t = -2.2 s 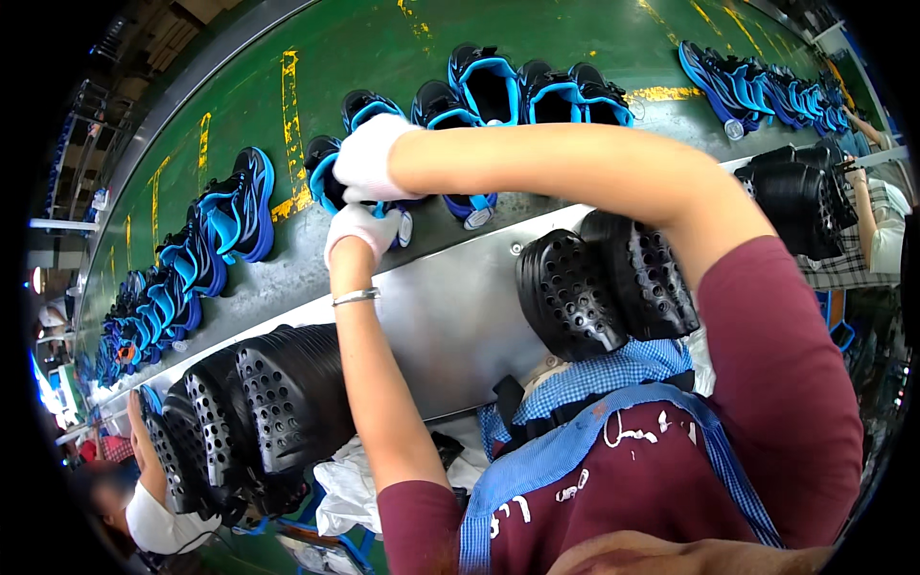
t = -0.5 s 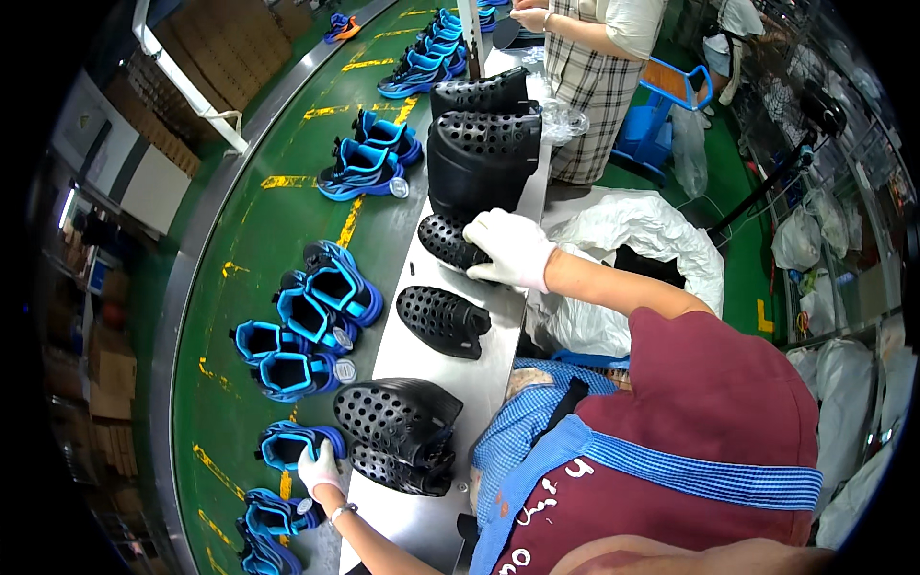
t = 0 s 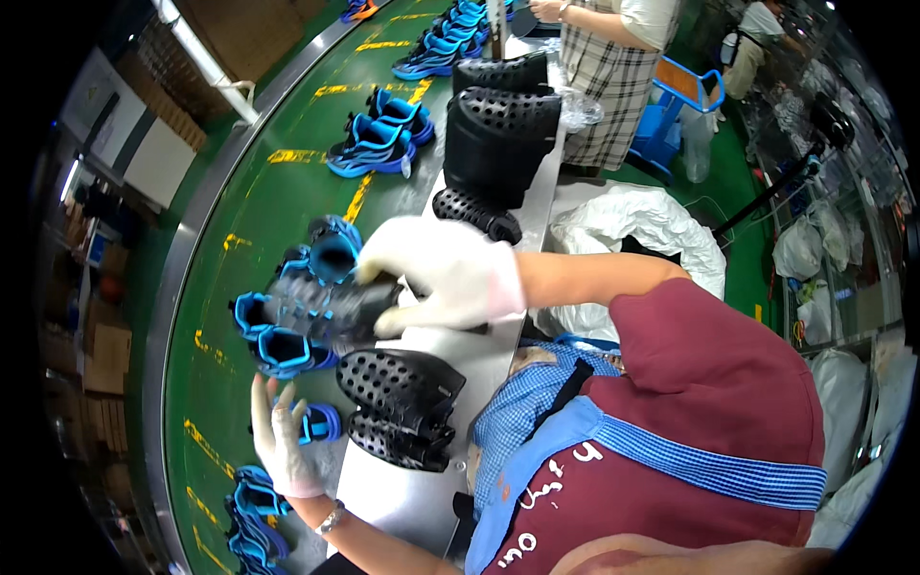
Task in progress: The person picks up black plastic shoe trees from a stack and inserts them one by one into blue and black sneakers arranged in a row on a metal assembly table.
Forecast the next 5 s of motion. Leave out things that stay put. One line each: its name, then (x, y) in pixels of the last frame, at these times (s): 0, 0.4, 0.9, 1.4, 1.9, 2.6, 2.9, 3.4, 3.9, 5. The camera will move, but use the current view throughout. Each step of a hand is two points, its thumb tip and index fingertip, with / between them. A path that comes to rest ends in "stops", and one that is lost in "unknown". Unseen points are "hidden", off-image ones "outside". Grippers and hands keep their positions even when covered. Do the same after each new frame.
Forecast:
blue and black sneaker: (305, 424) (305, 424) (279, 434) (287, 428) (291, 423) (294, 431) (266, 470) stops
blue and black sneaker with tag: (292, 352) (292, 352) (292, 352) (292, 352) (292, 352) (292, 352) (292, 352) (298, 369) (305, 370) (281, 400)
blue and black sneaker: (259, 313) (259, 313) (259, 313) (259, 313) (259, 313) (259, 313) (259, 317) (326, 287) (322, 298) (322, 298)
black perforated plastic shoe tree: (333, 309) (277, 446) (289, 434) hidden hidden hidden hidden hidden hidden hidden
black perforated plastic shoe tree: (442, 285) (442, 285) (442, 285) (442, 285) (442, 285) (442, 285) (442, 285) (442, 285) (454, 252) (431, 241)
left hand: (275, 414)/(261, 385) (272, 466)/(265, 429) (326, 438)/(304, 433) (323, 428)/(319, 428) (332, 424)/(327, 431) (314, 445)/(306, 446) (283, 413)/(258, 401) (286, 368)/(295, 380) (343, 375)/(338, 382) (332, 395)/(324, 401)
right hand: (394, 324)/(376, 278) (310, 443)/(300, 409) (285, 426)/(298, 391) (288, 439)/(293, 420) (289, 436)/(283, 431) (264, 412)/(271, 397) (287, 321)/(280, 323) (353, 273)/(348, 273) (429, 227)/(429, 217) (483, 243)/(451, 216)

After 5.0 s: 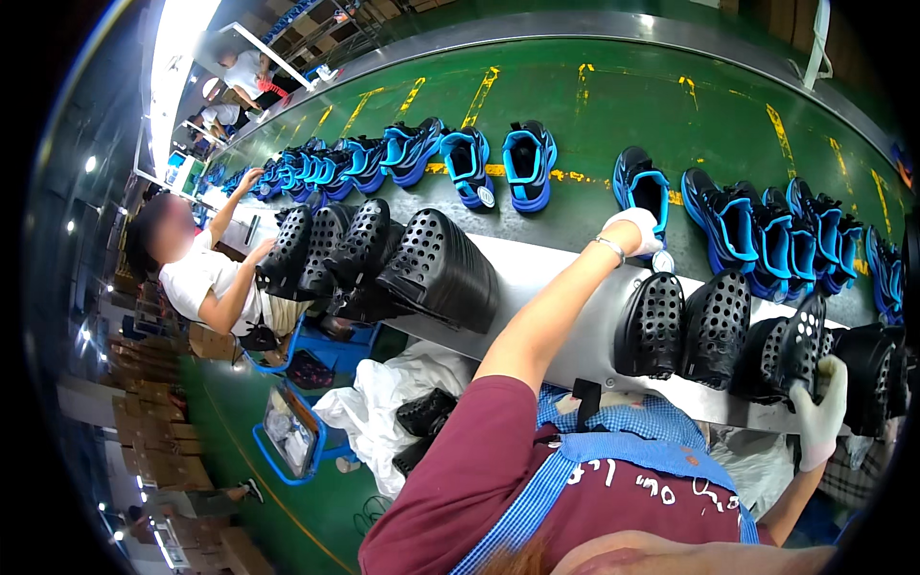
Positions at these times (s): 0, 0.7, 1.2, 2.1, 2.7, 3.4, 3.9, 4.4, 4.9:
blue and black sneaker with tag: (641, 196) (608, 187) (608, 187) (622, 181) (620, 184) (610, 185) (612, 177) (563, 163) (550, 167)
black perforated plastic shoe tree: (802, 345) (661, 227) (660, 229) hidden hidden hidden hidden hidden hidden
left hand: (658, 249)/(643, 236) (642, 181)/(654, 168) (618, 165)/(634, 171) (654, 239)/(648, 226) (652, 248)/(642, 236) (650, 237)/(649, 229) (641, 233)/(638, 223) (582, 201)/(571, 183) (566, 212)/(547, 173)
right hand: (800, 390)/(819, 361) (682, 273)/(694, 230) (661, 247)/(681, 249) (645, 202)/(653, 199) (626, 198)/(631, 198) (619, 181)/(631, 180) (666, 190)/(670, 190) (833, 363)/(835, 351) (808, 403)/(826, 393)

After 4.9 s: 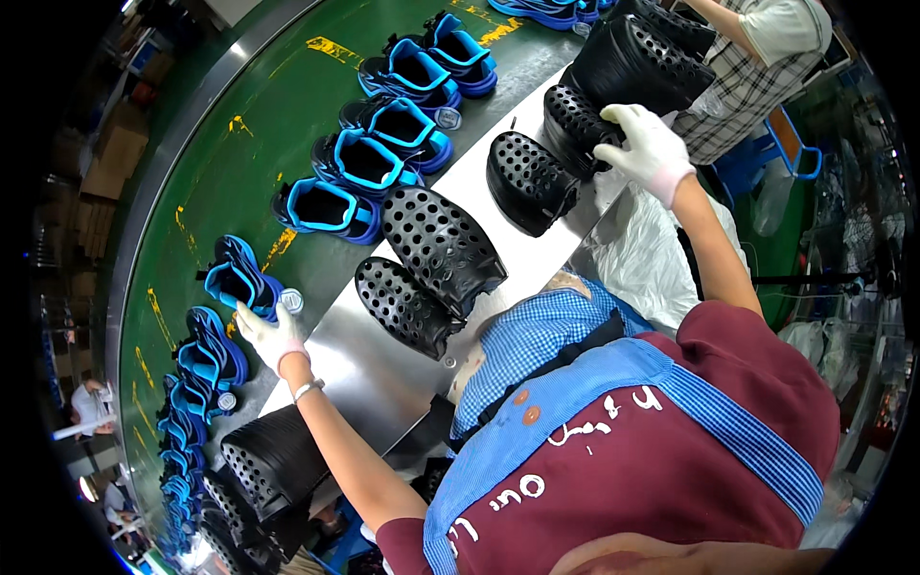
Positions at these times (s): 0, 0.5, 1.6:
black perforated plastic shoe tree: (581, 122) (583, 117) (296, 303)
left hand: (276, 303)/(236, 301) (298, 275)/(253, 265) (260, 322)/(299, 250)
right hand: (607, 145)/(612, 116) (600, 149)/(603, 116) (356, 328)/(309, 290)

